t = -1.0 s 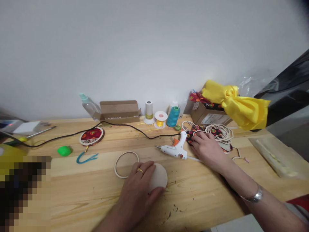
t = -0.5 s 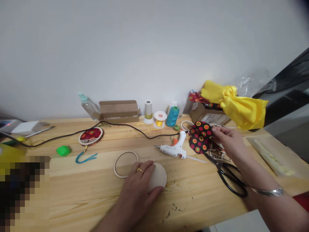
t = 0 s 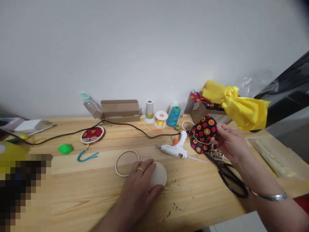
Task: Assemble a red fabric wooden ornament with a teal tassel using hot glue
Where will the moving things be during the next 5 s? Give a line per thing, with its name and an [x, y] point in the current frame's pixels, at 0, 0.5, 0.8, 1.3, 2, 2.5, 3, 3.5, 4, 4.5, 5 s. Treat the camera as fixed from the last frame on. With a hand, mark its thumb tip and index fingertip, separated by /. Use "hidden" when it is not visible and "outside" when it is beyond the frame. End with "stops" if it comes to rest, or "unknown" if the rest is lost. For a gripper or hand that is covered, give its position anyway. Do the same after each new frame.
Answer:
dark fabric piece with red and orange circles: [205, 130] [161, 183] [136, 164] [137, 167] [152, 214] [153, 220] [150, 197] [158, 196] [154, 193] [156, 195] [157, 197]
white hot glue gun: [176, 150] [176, 150] [176, 150] [176, 150] [175, 152] [177, 151] [181, 150] [186, 150] [181, 157] [180, 160] [178, 163]
left hand: [157, 182]/[156, 165] [162, 189]/[161, 169] [135, 157]/[135, 152] [136, 158]/[138, 154] [144, 217]/[156, 210] [142, 222]/[157, 213] [148, 195]/[157, 196] [151, 199]/[159, 197] [145, 192]/[154, 187] [148, 195]/[156, 186] [149, 198]/[157, 190]
right hand: [214, 125]/[214, 127] [167, 175]/[168, 183] [170, 183]/[170, 194] [168, 177]/[165, 167] [180, 148]/[169, 145] [182, 149]/[172, 146] unknown

